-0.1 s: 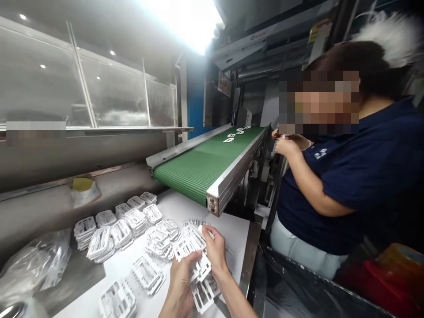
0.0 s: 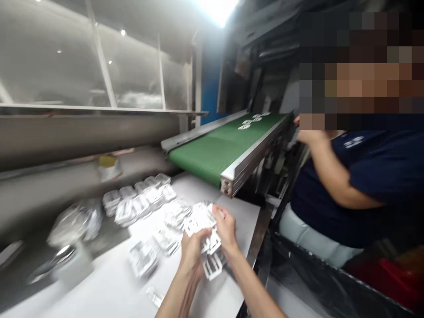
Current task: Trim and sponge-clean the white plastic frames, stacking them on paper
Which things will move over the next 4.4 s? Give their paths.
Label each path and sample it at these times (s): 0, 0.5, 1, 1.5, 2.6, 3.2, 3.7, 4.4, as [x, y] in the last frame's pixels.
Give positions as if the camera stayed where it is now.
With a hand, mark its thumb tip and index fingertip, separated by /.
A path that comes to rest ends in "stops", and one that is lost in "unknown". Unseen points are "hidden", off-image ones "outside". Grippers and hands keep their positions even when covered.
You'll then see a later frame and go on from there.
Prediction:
bunch of white plastic frames: [205, 237] outside outside outside outside stops
left hand: [207, 220]/[207, 217] outside outside outside unknown
right hand: [215, 203]/[215, 201] outside/[44, 316] outside [140, 299]/[145, 288] outside outside outside outside

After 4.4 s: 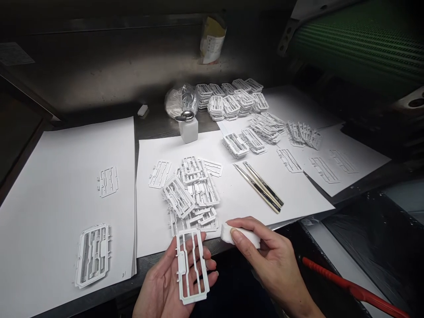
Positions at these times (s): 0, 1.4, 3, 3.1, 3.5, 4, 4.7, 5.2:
white sponge: [240, 236] [208, 246] hidden [204, 309] [202, 276] [173, 248] [169, 276] [182, 288]
white plastic frame: [192, 265] [193, 278] [172, 271] [169, 272] [168, 273] [168, 277] [165, 271] [149, 275]
left hand: [184, 240]/[205, 236] [185, 244]/[198, 242] [161, 243]/[179, 237] [161, 242]/[178, 235] [158, 241]/[176, 235] [160, 247]/[172, 242] [157, 247]/[169, 236] [140, 243]/[153, 238]
right hand: [234, 232]/[228, 228] [212, 258]/[200, 246] unknown

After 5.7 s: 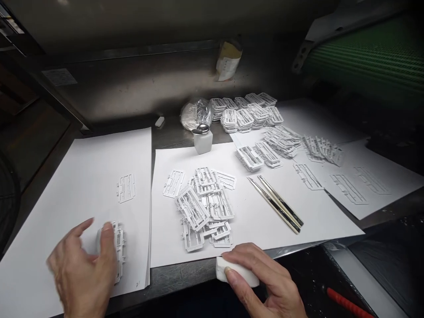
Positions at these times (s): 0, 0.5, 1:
white sponge: [236, 271] [253, 258] [255, 257]
left hand: [115, 222]/[100, 218] [194, 192]/[177, 190] [189, 193]/[183, 195]
right hand: [230, 269]/[221, 258] [246, 259]/[240, 247] [249, 255]/[243, 245]

